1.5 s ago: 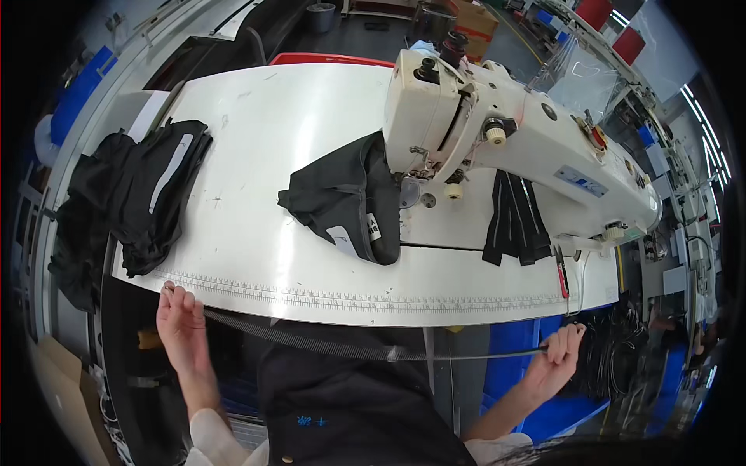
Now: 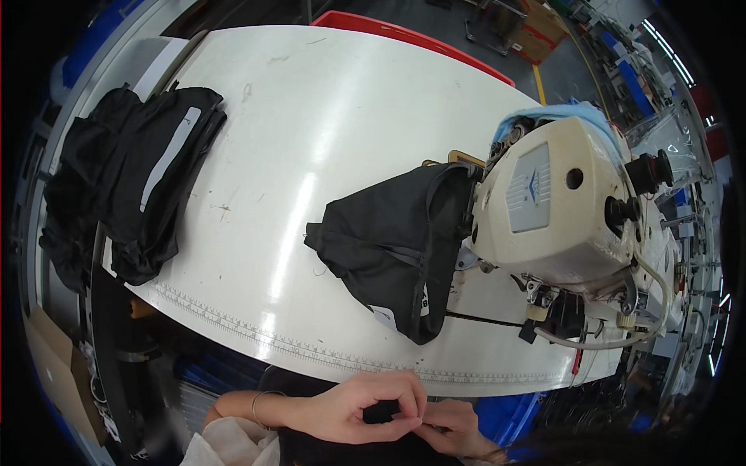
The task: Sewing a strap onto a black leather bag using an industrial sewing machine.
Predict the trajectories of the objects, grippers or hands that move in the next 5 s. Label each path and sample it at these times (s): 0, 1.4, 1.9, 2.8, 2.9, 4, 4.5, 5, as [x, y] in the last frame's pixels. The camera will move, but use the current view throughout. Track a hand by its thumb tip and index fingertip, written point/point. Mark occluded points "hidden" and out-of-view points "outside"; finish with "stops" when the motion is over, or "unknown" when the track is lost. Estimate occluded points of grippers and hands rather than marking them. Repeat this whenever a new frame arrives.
black bag with white label: [394, 247] [401, 246] [400, 247] [397, 238] [398, 238] [410, 233] [400, 235] [408, 240]
long black zipper strap: hidden [412, 363] [413, 357] [414, 363] [414, 364] [431, 358] [427, 359] [436, 369]
left hand: [407, 428]/[405, 425] [371, 250]/[373, 245] [369, 257]/[373, 252] [348, 279]/[354, 281] [351, 279]/[355, 278] [373, 287]/[376, 278] [370, 290]/[369, 292] [367, 287]/[370, 263]
right hand: [406, 425]/[402, 417] [404, 287]/[413, 294] [401, 292]/[399, 287] [401, 302]/[405, 271] [401, 303]/[406, 271] [394, 282]/[391, 262] [392, 287]/[396, 281] [431, 329]/[423, 296]

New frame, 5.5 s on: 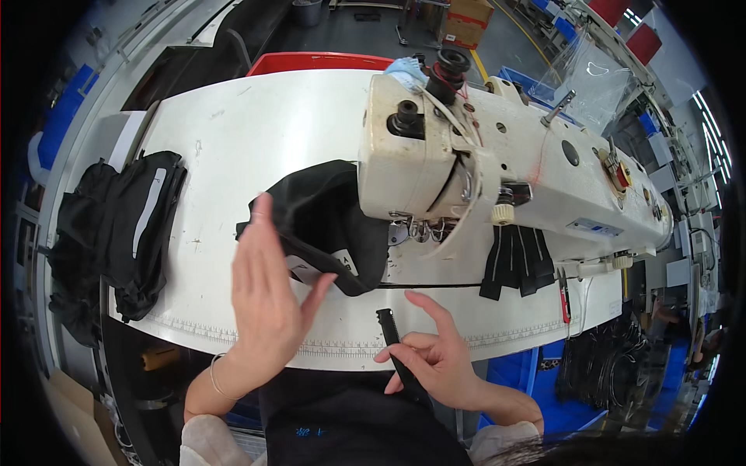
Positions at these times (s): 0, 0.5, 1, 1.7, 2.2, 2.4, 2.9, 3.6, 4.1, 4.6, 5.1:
black bag with white label: [323, 224] [311, 221] [270, 210] [260, 215] [255, 220] [257, 219] [260, 222] [272, 221] [283, 210] [286, 209] [311, 202]
long black zipper strap: [400, 359] [390, 319] [385, 321] [381, 328] [379, 327] [380, 326] [380, 325] [371, 320] [381, 321] [383, 313] [380, 321]
left hand: [318, 277]/[269, 216] [351, 289]/[362, 254] [355, 268]/[366, 255] [346, 271]/[366, 256] [338, 286]/[361, 264] [340, 284]/[364, 260] [347, 279]/[371, 261] [350, 279]/[365, 259] [354, 269]/[371, 247] [367, 270]/[373, 248] [355, 268]/[362, 258]
right hand: [401, 352]/[399, 301] [418, 275]/[409, 248] [415, 290]/[407, 277] [396, 292]/[393, 282] [405, 284]/[398, 270] [395, 294]/[387, 280] [410, 282]/[392, 265] [392, 283]/[381, 267] [401, 280]/[382, 257] [424, 267]/[418, 257] [406, 292]/[389, 271]

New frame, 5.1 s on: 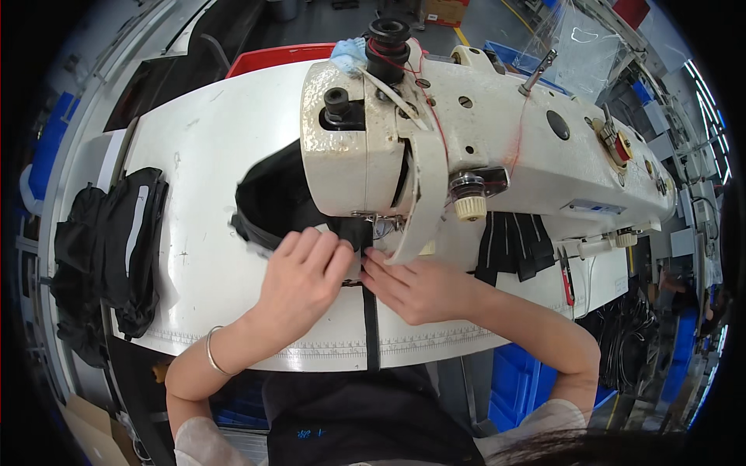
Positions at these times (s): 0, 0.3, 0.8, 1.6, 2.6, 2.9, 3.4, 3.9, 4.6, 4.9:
black bag with white label: [286, 204] [267, 210] [268, 275] [261, 241] [304, 267] [282, 235] [317, 275] [312, 274] [318, 276] [318, 279]
long black zipper strap: [371, 317] [369, 316] [365, 331] [371, 314] [375, 311] [368, 310] [371, 315] [369, 314] [372, 309] [374, 303]
left hand: [338, 266]/[342, 256] [337, 262]/[340, 245] [350, 308]/[357, 289] [343, 269]/[361, 253] [313, 342]/[318, 327] [247, 225]/[259, 220] [346, 365]/[358, 350] [330, 364]/[348, 345] [348, 366]/[364, 346] [350, 358]/[366, 339]
right hand: [396, 285]/[375, 265] [387, 286]/[374, 268] [387, 312]/[377, 293] [388, 280]/[377, 269] [398, 380]/[380, 357] [391, 378]/[377, 359] stops

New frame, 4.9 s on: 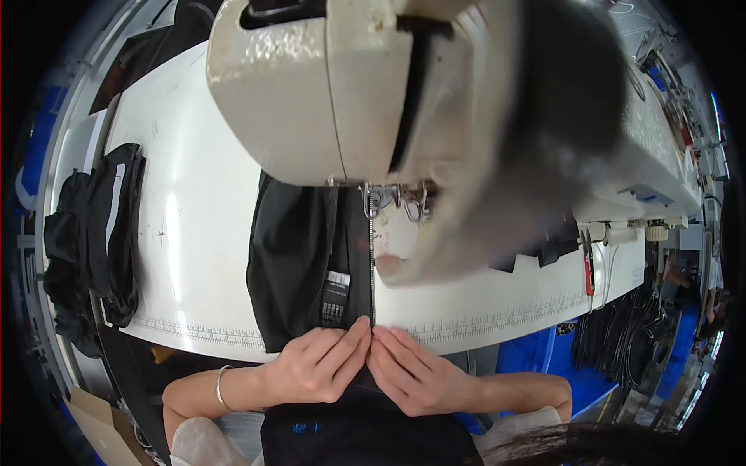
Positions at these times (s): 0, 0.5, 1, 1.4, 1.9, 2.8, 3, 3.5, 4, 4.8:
black bag with white label: [305, 259] [264, 251] [261, 241] [259, 233] [256, 223] [252, 239] [198, 264] [191, 274] [193, 279] [216, 189]
long black zipper strap: [371, 285] [359, 278] [399, 298] [391, 305] [393, 274] [328, 368] [356, 320] [319, 287] [329, 305] [341, 282]
left hand: [342, 350]/[360, 330] [333, 266]/[355, 242] [324, 250]/[339, 225] [318, 255]/[340, 226] [318, 259]/[348, 230] [310, 298]/[327, 284] [280, 279]/[282, 276] [274, 223]/[277, 184] [295, 267]/[292, 239] [339, 163]/[343, 130]
right hand: [390, 377]/[378, 353] [402, 265]/[378, 251] [394, 276]/[382, 256] [391, 284]/[381, 264] [399, 247]/[389, 233] [348, 366]/[346, 359] [341, 307]/[350, 305] [302, 247]/[314, 244] [313, 255]/[309, 249] [389, 243]/[360, 220]

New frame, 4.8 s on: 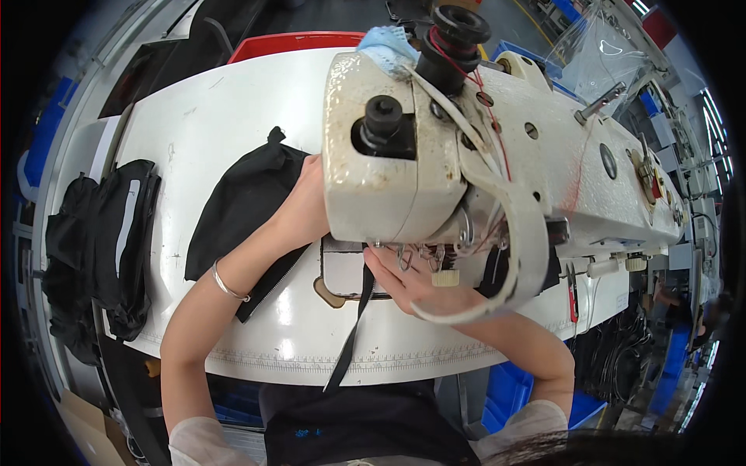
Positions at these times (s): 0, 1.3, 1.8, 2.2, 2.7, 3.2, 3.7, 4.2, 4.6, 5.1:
black bag with white label: [245, 216] [263, 237] [274, 221] [276, 230] [265, 228] [266, 239] [245, 206] [249, 213] [249, 215] [231, 253]
long black zipper strap: [359, 309] [372, 343] [372, 343] [372, 343] [372, 343] [373, 311] [369, 323] [375, 329] [376, 320] [370, 326]
left hand: [360, 203]/[366, 173] [197, 253]/[216, 233] [306, 277]/[300, 252] [296, 276]/[291, 260] [303, 284]/[313, 264] [346, 268]/[349, 246] [330, 272]/[346, 253] [326, 281]/[345, 251] [326, 276]/[351, 254] [328, 283]/[351, 264]
right hand: [398, 276]/[375, 255] [309, 247]/[305, 226] [318, 270]/[317, 259] [340, 277]/[330, 258] [341, 297]/[338, 278] [374, 383]/[353, 339] [376, 296]/[363, 280] [377, 295]/[372, 269] [390, 289]/[377, 268] [389, 302]/[382, 294]

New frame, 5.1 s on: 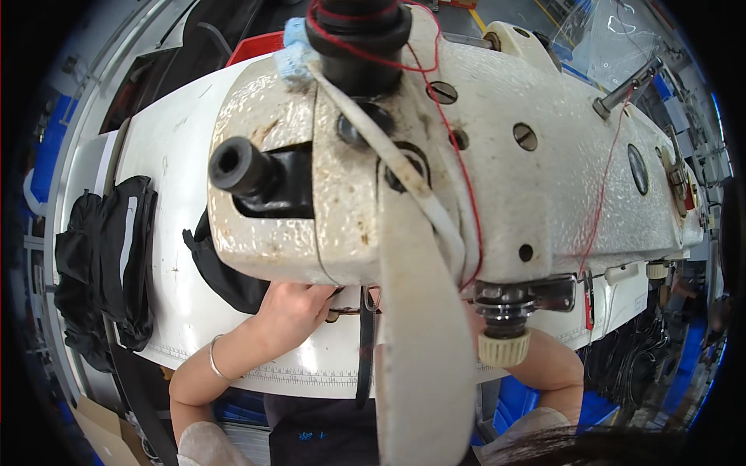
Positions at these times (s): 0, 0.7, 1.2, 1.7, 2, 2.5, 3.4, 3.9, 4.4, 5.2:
black bag with white label: [221, 270] [235, 291] [240, 285] [236, 285] [228, 276] [224, 238] [231, 237] [235, 231] [249, 238] [234, 288]
left hand: [323, 295]/[344, 276] [329, 296]/[344, 283] [341, 302]/[352, 283] [340, 299]/[356, 277] [337, 299]/[354, 275] [332, 288]/[347, 271] [335, 294]/[347, 275] [338, 280]/[348, 264] [340, 288]/[346, 277] [339, 314]/[360, 294]
right hand: [389, 312]/[380, 304] [398, 324]/[399, 321] [392, 310]/[374, 290] [390, 310]/[377, 288] [392, 309]/[386, 298] [377, 313]/[361, 292] [390, 288]/[360, 274] [396, 293]/[372, 277] [398, 308]/[374, 287] [391, 317]/[366, 306]

